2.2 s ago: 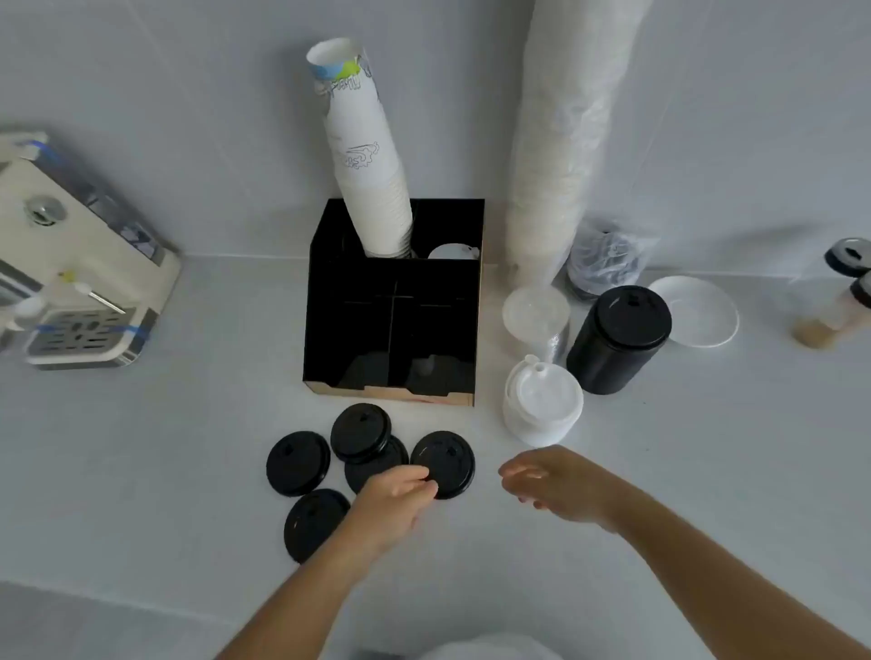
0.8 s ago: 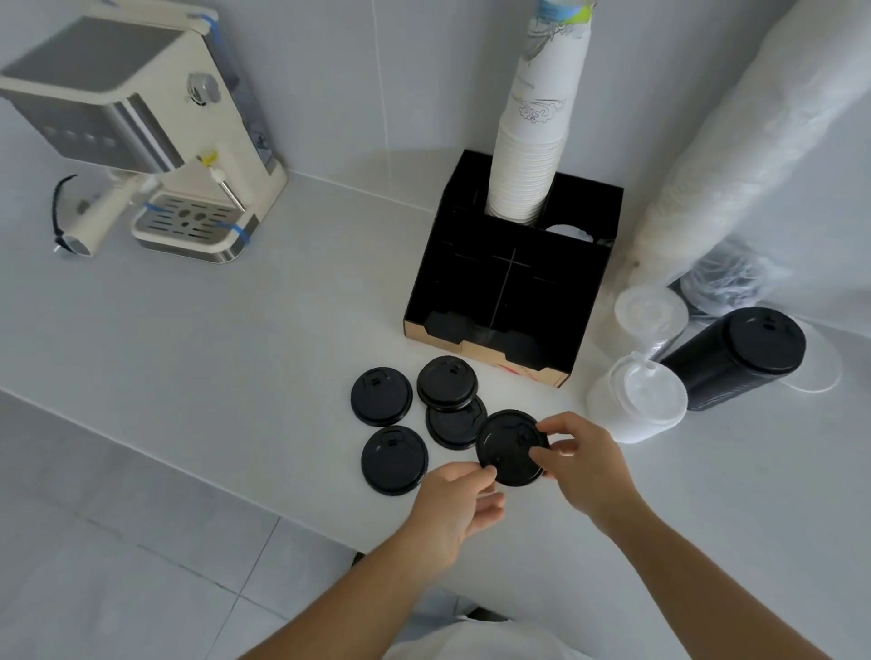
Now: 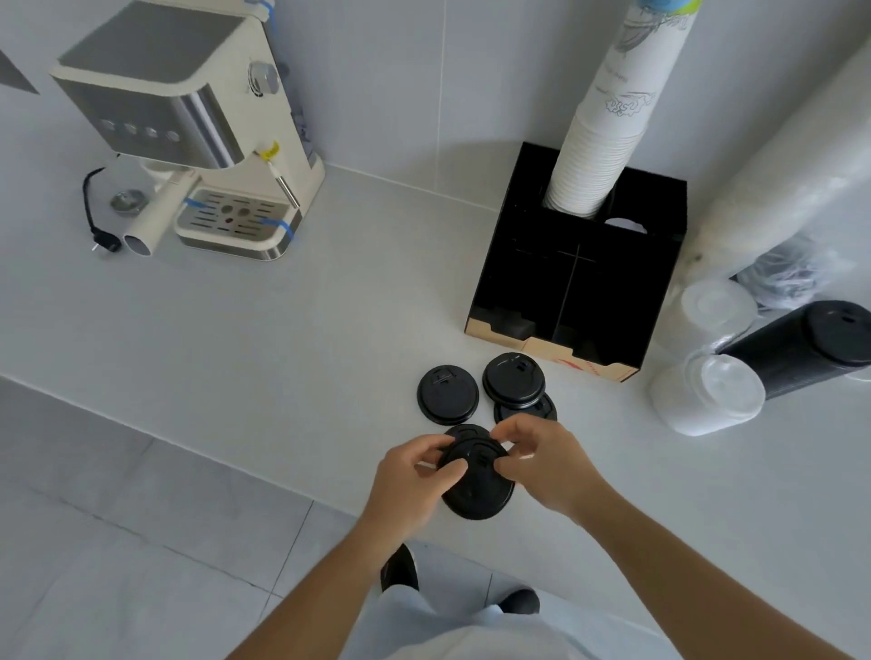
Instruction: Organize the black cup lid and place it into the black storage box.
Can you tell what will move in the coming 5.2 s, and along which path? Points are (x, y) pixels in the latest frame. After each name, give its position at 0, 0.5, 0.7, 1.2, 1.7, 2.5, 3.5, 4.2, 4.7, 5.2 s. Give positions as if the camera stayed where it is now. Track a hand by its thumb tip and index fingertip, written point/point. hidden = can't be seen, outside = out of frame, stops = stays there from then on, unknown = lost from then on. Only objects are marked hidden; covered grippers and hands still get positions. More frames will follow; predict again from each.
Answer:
black cup lid: (475, 478) (471, 463) (469, 457) (468, 459) (457, 443) (442, 394) (427, 392) (425, 397) (424, 401) (429, 391)
left hand: (465, 462)/(462, 442) (451, 451)/(452, 453) (450, 445)/(440, 471) (447, 458)/(456, 453) (435, 438)/(435, 422) (423, 387)/(426, 385) (412, 377)/(415, 388) (415, 393)/(407, 376) (413, 405)/(414, 375) (449, 363)/(446, 346)
right hand: (499, 462)/(488, 442) (496, 452)/(491, 434) (496, 444)/(492, 429) (499, 453)/(489, 437) (487, 437)/(480, 418) (463, 377)/(463, 369) (450, 374)/(452, 378) (443, 382)/(448, 379) (445, 397)/(447, 388) (516, 395)/(514, 408)

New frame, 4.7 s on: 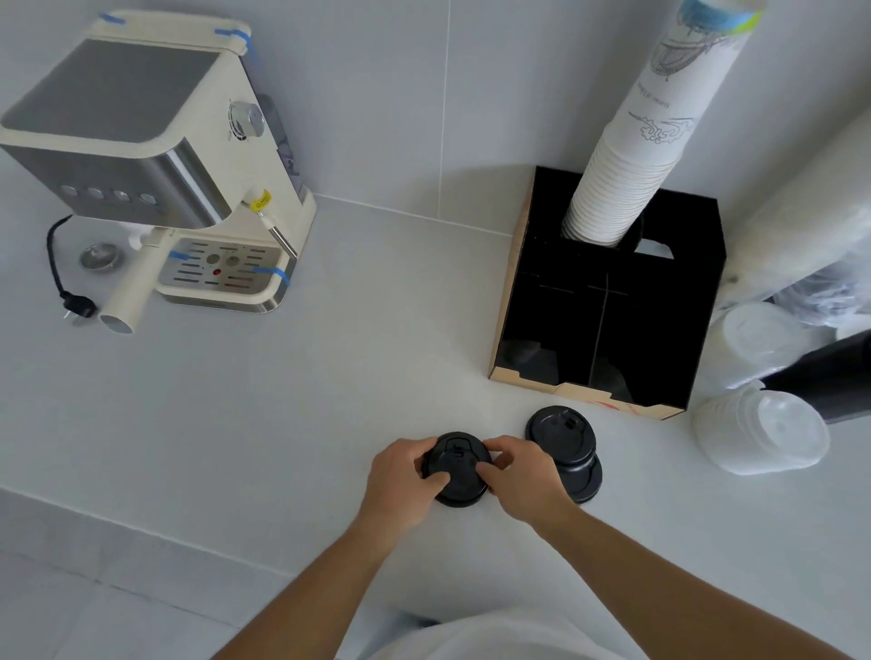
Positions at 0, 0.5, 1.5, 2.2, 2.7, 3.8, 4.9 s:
black cup lid: (561, 435) (561, 435) (572, 441) (576, 471) (574, 470) (501, 492) (454, 467)
left hand: (445, 473)/(441, 436) (485, 429)/(476, 404) (548, 428)/(539, 409) (558, 449)/(556, 434) (562, 444)/(557, 434) (478, 498)/(468, 466) (431, 453)/(423, 478)
right hand: (480, 460)/(478, 446) (562, 460)/(559, 471) (603, 451)/(598, 444) (599, 484)/(605, 481) (596, 478)/(596, 478) (529, 483)/(527, 470) (482, 452)/(480, 444)

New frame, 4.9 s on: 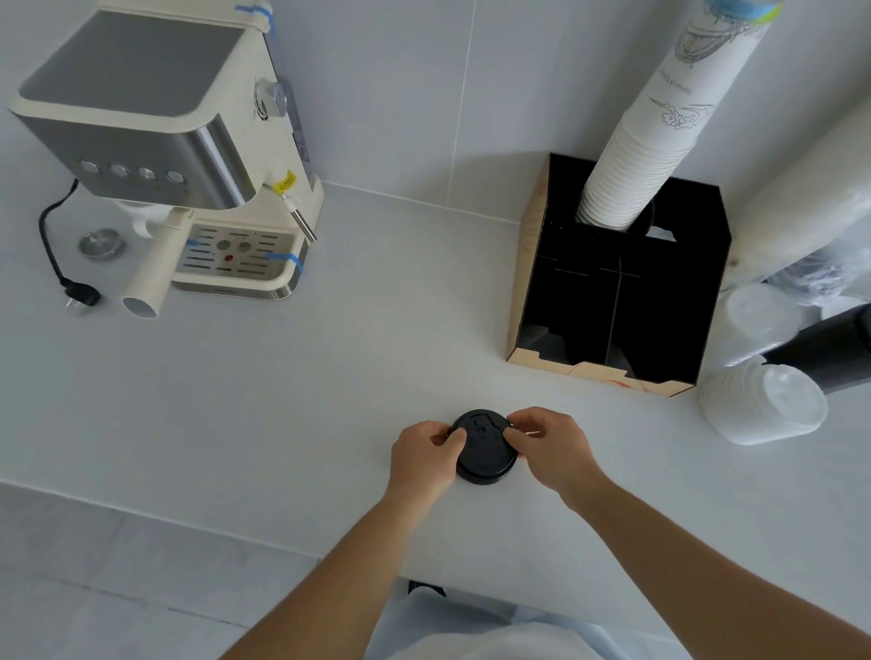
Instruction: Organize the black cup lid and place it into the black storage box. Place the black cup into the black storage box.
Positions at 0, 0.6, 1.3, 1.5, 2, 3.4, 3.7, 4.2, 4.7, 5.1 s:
black cup lid: (483, 444) (483, 445) (515, 433) (529, 420) (585, 360) (559, 325) (558, 323) (551, 322) stops
left hand: (459, 431)/(453, 456) (463, 431)/(444, 447) (498, 418)/(488, 412) (513, 402)/(502, 391) (568, 362)/(565, 346) (568, 264)/(549, 302) (568, 265)/(547, 302) (545, 284)/(546, 315) (567, 294)/(584, 304) (716, 318)/(727, 328)
right hand: (508, 429)/(505, 422) (513, 434)/(500, 446) (550, 426)/(541, 419) (569, 413)/(561, 403) (619, 354)/(614, 342) (587, 273)/(577, 311) (588, 273)/(578, 314) (639, 280)/(604, 304) (845, 341)/(772, 345) outside

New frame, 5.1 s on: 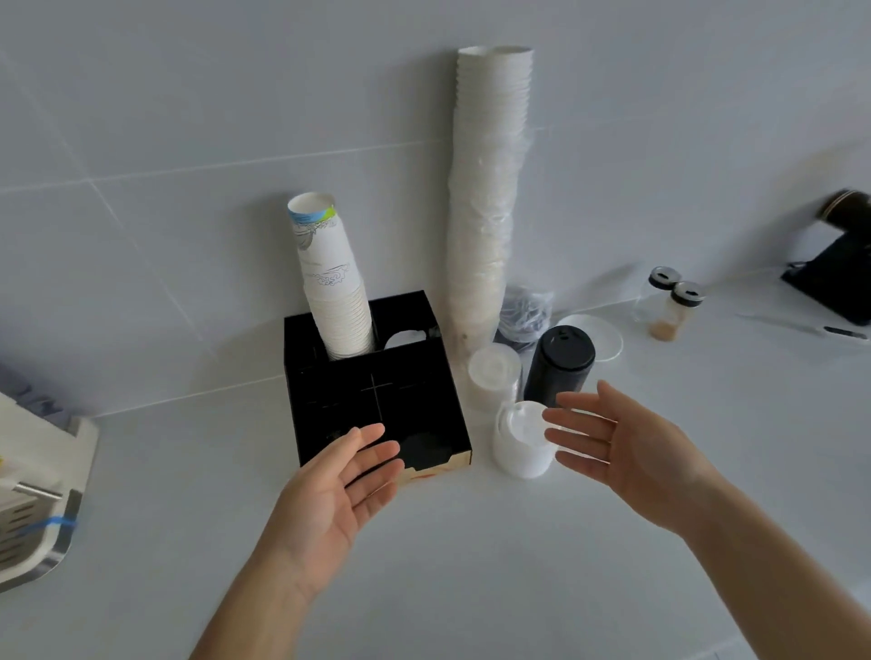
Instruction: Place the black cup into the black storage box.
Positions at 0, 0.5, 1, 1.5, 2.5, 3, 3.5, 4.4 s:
tall black lidded cup: (559, 366) (559, 366) (559, 366) (564, 365) (593, 370) (600, 368) (616, 345) (477, 367)
left hand: (355, 435)/(383, 431) (500, 389)/(511, 393) (543, 364)/(548, 370) (562, 349)/(568, 363) (567, 342)/(569, 369) (573, 336)/(582, 370) (596, 330)/(608, 343) (444, 360)/(456, 377)
right hand: (595, 388)/(556, 404) (674, 357)/(643, 369) (642, 335)/(623, 346) (577, 335)/(568, 331) (613, 336)/(603, 335) (619, 334)/(608, 335) (637, 310)/(625, 310) (495, 337)/(477, 331)

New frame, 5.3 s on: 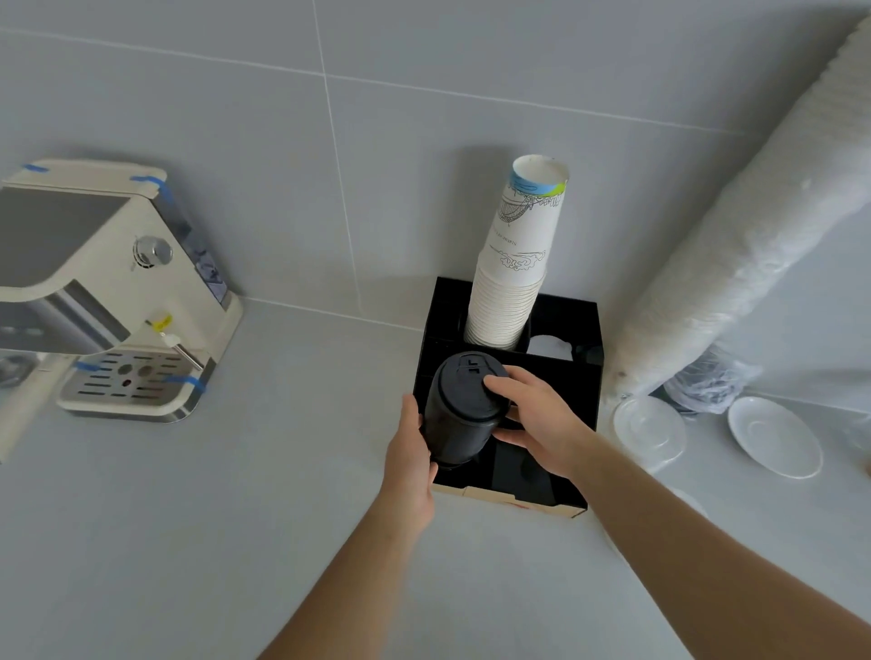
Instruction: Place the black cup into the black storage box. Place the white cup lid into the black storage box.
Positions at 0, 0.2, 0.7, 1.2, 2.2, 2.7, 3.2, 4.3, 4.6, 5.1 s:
stack of white cup lids: (685, 504) (685, 504) (685, 504) (685, 504) (685, 504) (685, 504) (685, 504) (669, 527) (675, 533) (709, 546)
left hand: (414, 396)/(435, 409) (418, 391)/(445, 394) (427, 390)/(451, 397) (424, 392)/(438, 410) (402, 431)/(434, 440) (532, 461)/(555, 474) (624, 521)/(617, 530) (665, 524)/(653, 525) (667, 527)/(662, 529) (734, 552)/(664, 512)
right hand: (484, 380)/(474, 371) (473, 380)/(466, 372) (478, 383)/(476, 378) (475, 382)/(471, 375) (580, 412)/(571, 392) (784, 474)/(759, 460) (810, 513)/(780, 501) (688, 513)/(668, 501) (696, 524)/(676, 515) (743, 549)/(701, 524)

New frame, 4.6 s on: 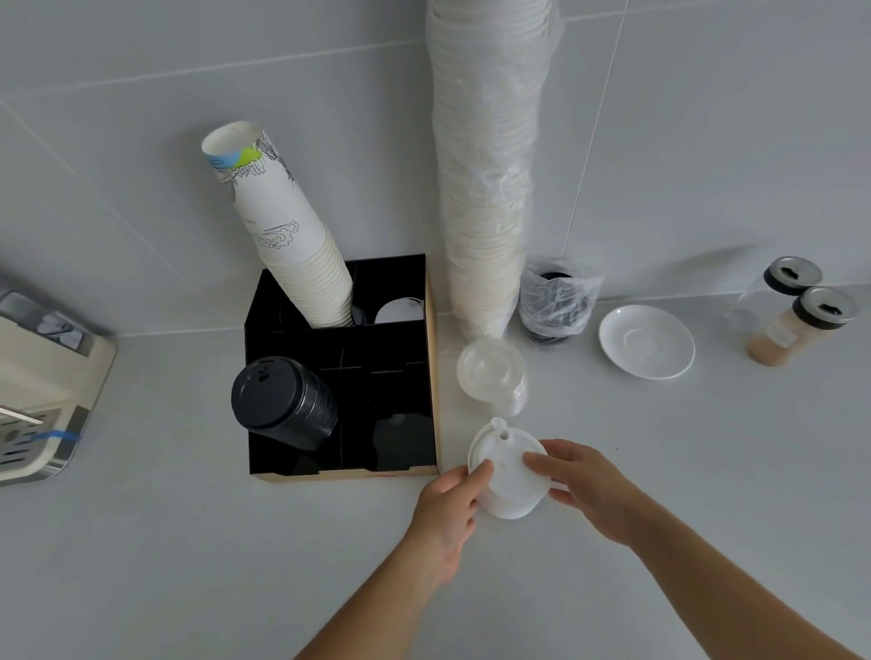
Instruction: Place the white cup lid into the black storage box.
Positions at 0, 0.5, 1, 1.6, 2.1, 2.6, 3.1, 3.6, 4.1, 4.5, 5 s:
stack of white cup lids: (508, 469) (495, 480) (433, 410) (353, 297) (373, 260) (385, 273) (391, 285) (388, 288) stops
left hand: (494, 466)/(497, 468) (478, 488)/(466, 455) (386, 424)/(378, 397) (342, 318)/(339, 318) (361, 263)/(367, 275) (366, 263)/(373, 274) (376, 295)/(376, 289) (378, 296)/(388, 292) (368, 315)/(375, 310) (423, 387)/(435, 387) (480, 387)/(483, 397)
right hand: (523, 456)/(516, 450) (518, 478)/(508, 458) (447, 419)/(456, 390) (354, 286)/(357, 289) (388, 247)/(396, 206) (398, 263)/(403, 247) (396, 288)/(411, 261) (394, 295)/(403, 267) (434, 268)/(424, 255) (538, 309)/(529, 304) (532, 351)/(531, 354)

